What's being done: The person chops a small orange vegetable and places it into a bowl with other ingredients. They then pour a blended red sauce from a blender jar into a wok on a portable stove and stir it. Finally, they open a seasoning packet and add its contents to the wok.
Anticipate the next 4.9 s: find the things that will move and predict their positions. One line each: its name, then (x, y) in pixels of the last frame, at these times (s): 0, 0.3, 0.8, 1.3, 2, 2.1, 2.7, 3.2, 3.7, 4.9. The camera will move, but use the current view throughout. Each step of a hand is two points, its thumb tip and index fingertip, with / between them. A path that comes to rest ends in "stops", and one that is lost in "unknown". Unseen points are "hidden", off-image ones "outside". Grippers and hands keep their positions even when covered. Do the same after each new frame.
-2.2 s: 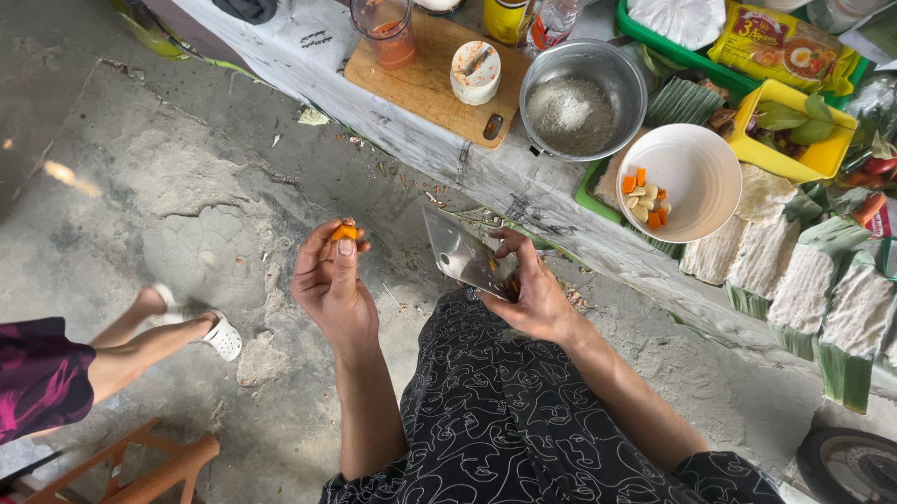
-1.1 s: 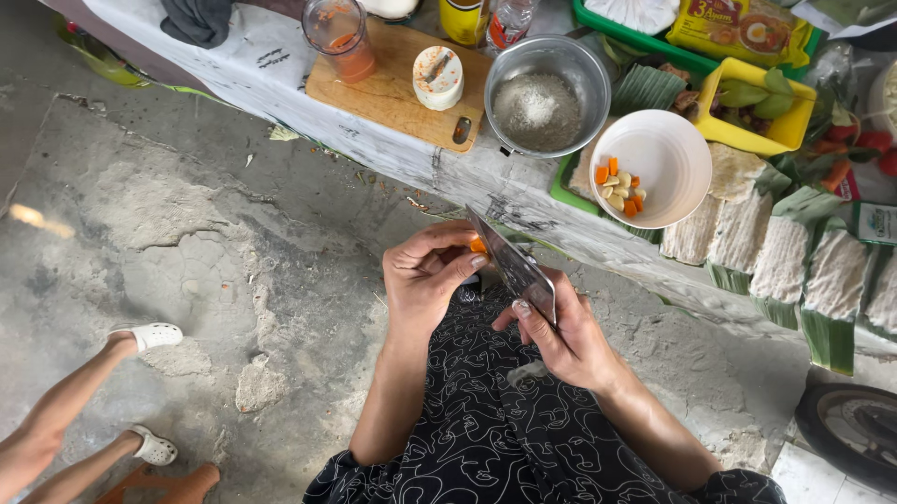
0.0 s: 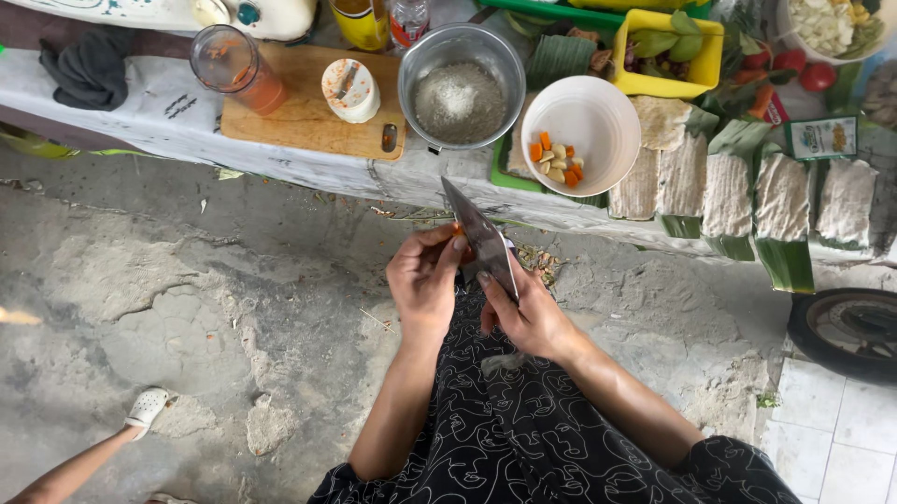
steel cleaver: (485, 249) (554, 188) (575, 155) (619, 134) (654, 139) (675, 137) (752, 206) (728, 316) (736, 315) (710, 234)
peeled orange turmeric piece: (458, 231) (533, 178) (567, 151) (543, 143) (554, 139) (562, 145) hidden hidden hidden hidden
branched reddish-brown root: (600, 62) (600, 62) (600, 62) (600, 62) (600, 62) (600, 62) (600, 62) (600, 62) (600, 62) (601, 26)
left hand: (458, 238)/(455, 228) (534, 183)/(531, 176) (565, 160)/(565, 152) (559, 138)/(554, 130) (550, 144)/(560, 122) (555, 151)/(569, 133) (628, 89)/(628, 74) (644, 93)/(658, 76) (572, 24)/(577, 8) (598, 77)/(589, 65)
right hand: (482, 279)/(475, 241) (544, 219)/(537, 211) (582, 188)/(585, 152) (617, 160)/(595, 174) (647, 163)/(614, 173) (667, 161)/(638, 167) (733, 234)/(717, 238) (731, 347)/(729, 321) (729, 343)/(726, 328) (702, 261)/(700, 237)

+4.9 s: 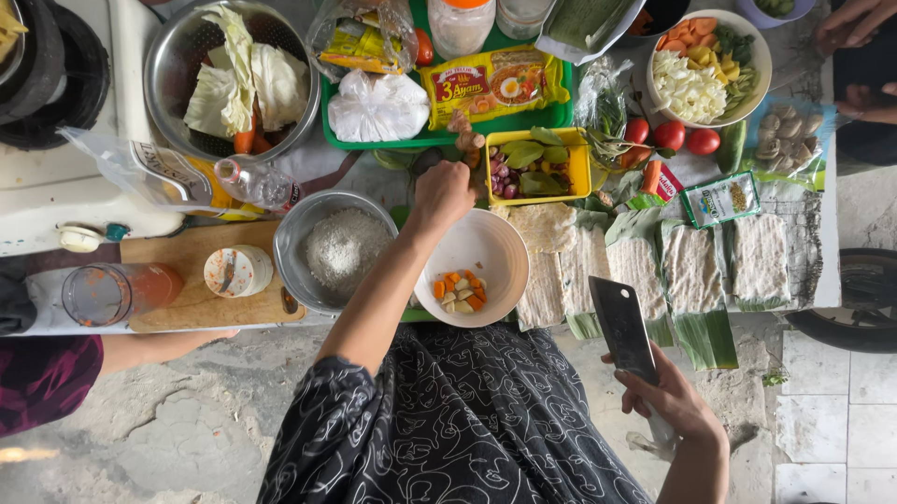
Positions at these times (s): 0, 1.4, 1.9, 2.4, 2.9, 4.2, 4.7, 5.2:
steel cleaver: (625, 339) (597, 318) (597, 322) (603, 329) (603, 325) (607, 318) (603, 304) (600, 252)
knobbly pale ginger root: hidden (430, 174) (456, 186) hidden hidden hidden hidden hidden
small unpeeled turmeric piece: hidden hidden hidden hidden hidden (421, 146) (318, 238) (349, 372)
left hand: (479, 188)/(467, 178) (436, 205)/(428, 157) (460, 193)/(452, 173) (471, 171)/(464, 140) (471, 149)/(461, 128) (436, 148)/(427, 137) (335, 236)/(324, 228) (361, 359)/(352, 352)
right hand: (620, 377)/(619, 337) (592, 354)/(587, 329) (590, 360)/(593, 322) (592, 367)/(594, 330) (594, 365)/(595, 328) (599, 354)/(599, 321) (604, 344)/(599, 309) (591, 293)/(587, 270)

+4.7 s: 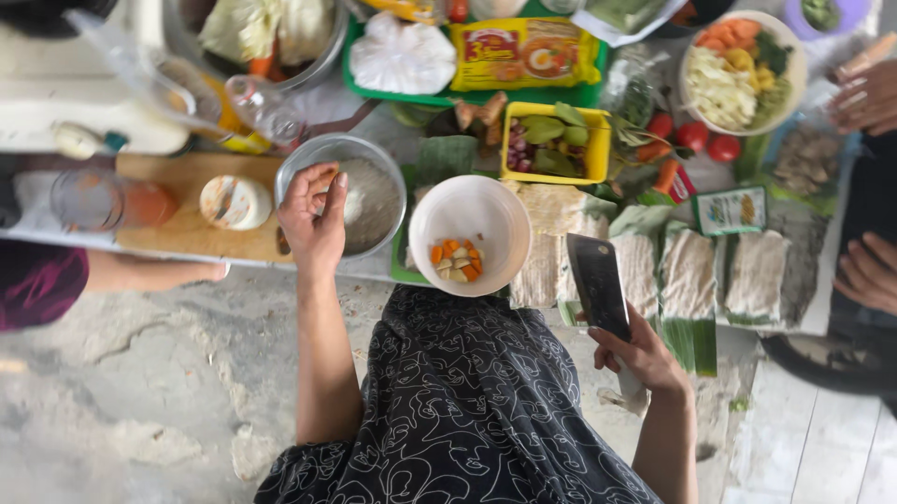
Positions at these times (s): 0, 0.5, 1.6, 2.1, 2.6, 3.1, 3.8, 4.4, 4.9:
steel cleaver: (600, 294) (610, 231) (619, 235) (614, 236) (611, 235) (608, 238) (600, 225) (514, 198) (497, 137)
small unpeeled turmeric piece: (324, 179) (335, 324) (374, 316) (378, 310) (379, 310) (380, 306) (374, 306) hidden hidden
left hand: (341, 180)/(331, 170) (349, 313)/(341, 305) (385, 308)/(381, 298) (389, 303)/(386, 294) (391, 302)/(388, 293) (393, 302)/(391, 293) (387, 301)/(387, 293) (277, 241)/(213, 242) (281, 217)/(202, 214)
right hand: (595, 333)/(595, 300) (590, 279)/(590, 257) (595, 283)/(600, 259) (593, 283)/(599, 259) (591, 283)/(596, 259) (588, 287)/(593, 264) (574, 280)/(579, 258) (477, 250)/(487, 231) (484, 173)/(489, 140)

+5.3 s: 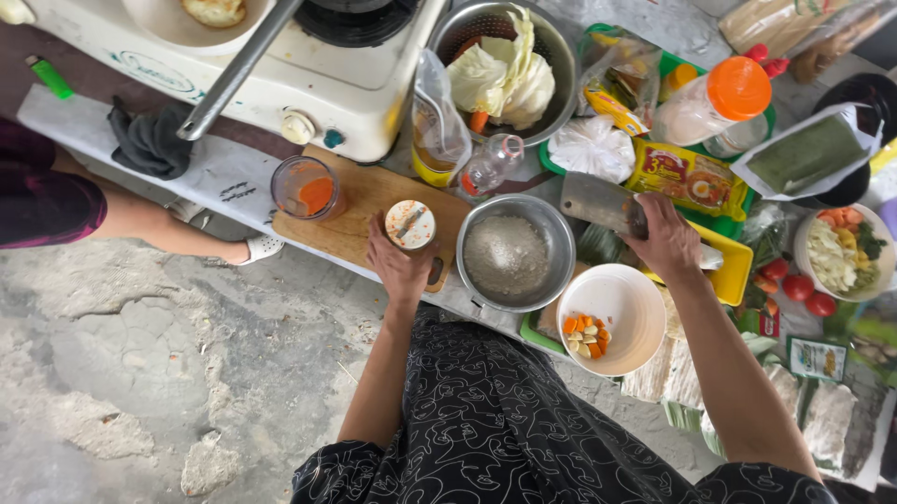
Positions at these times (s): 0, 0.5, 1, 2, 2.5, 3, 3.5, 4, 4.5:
white blender blade base: (409, 227) (408, 227) (405, 223) (287, 294) (242, 212) (209, 188) (201, 216) (219, 205) (227, 218)
clear plastic water bottle with red label: (489, 165) (489, 165) (489, 165) (500, 159) (349, 228) (341, 214) (336, 236) (344, 241) (327, 233)
left hand: (435, 243)/(376, 213) (433, 244)/(374, 212) (432, 240)/(374, 208) (270, 320)/(289, 270) (238, 220)/(255, 185) (203, 198)/(216, 163) (196, 227)/(211, 188) (227, 223)/(237, 177) (255, 242)/(266, 191)
right hand: (625, 238)/(639, 196) (625, 240)/(644, 189) (622, 240)/(630, 192) (477, 168)/(513, 130) (338, 256)/(325, 203) (326, 242)/(320, 185) (327, 262)/(318, 208) (337, 265)/(334, 213) (321, 264)/(321, 210)

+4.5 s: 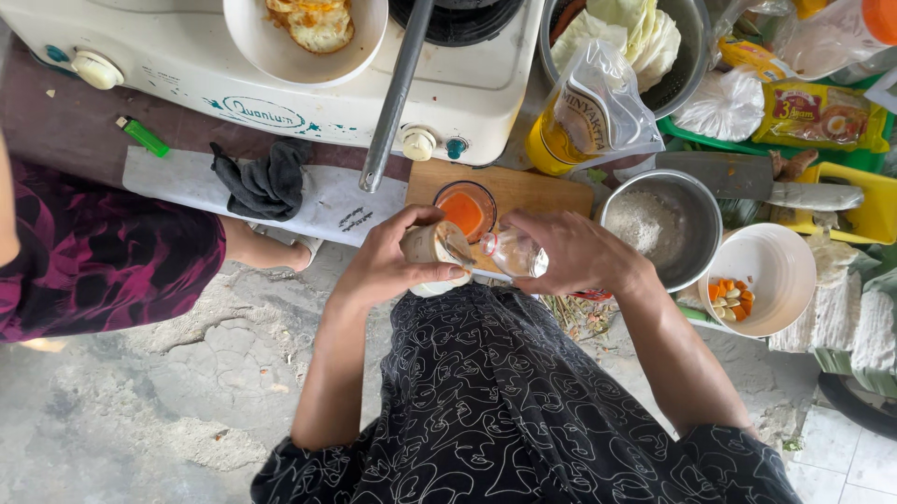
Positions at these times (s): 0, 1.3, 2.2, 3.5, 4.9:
white blender blade base: (437, 258) (432, 217) (433, 226) (635, 333) (639, 344)
clear plastic water bottle with red label: (524, 255) (511, 237) (549, 204) stops
left hand: (458, 276)/(443, 216) (458, 235)/(431, 183) (428, 244)/(401, 191) (599, 344)/(579, 278) (525, 346)/(504, 319)
right hand: (520, 287)/(506, 230) (518, 270)/(503, 213) (526, 216)/(562, 164) (597, 369)/(633, 283) (604, 353)/(635, 302)

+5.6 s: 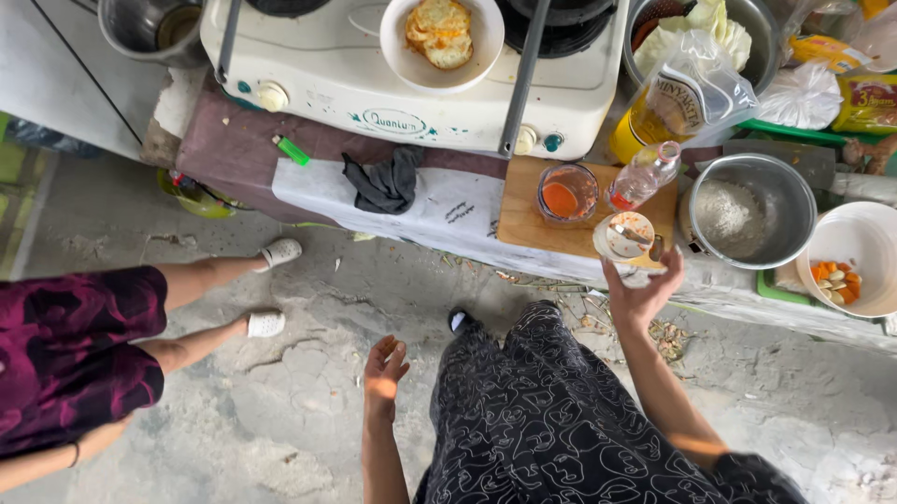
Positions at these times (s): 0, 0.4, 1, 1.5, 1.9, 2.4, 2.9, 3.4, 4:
clear blender jar: (568, 193) (564, 196) (478, 194) (284, 128) outside outside outside outside outside
long-handled metal spatula: (228, 35) (228, 35) (228, 35) (228, 35) outside outside outside outside outside
left hand: (400, 347)/(393, 338) (399, 315)/(392, 304) (430, 231)/(422, 172) (304, 181)/(297, 114) (136, 17)/outside outside outside outside outside
right hand: (610, 264)/(677, 251) (535, 219)/(599, 192) (455, 219)/(492, 177) (332, 99)/(310, 52) (263, 64)/(293, 13) (365, 12)/outside (379, 18)/outside (381, 20)/outside (388, 22)/outside

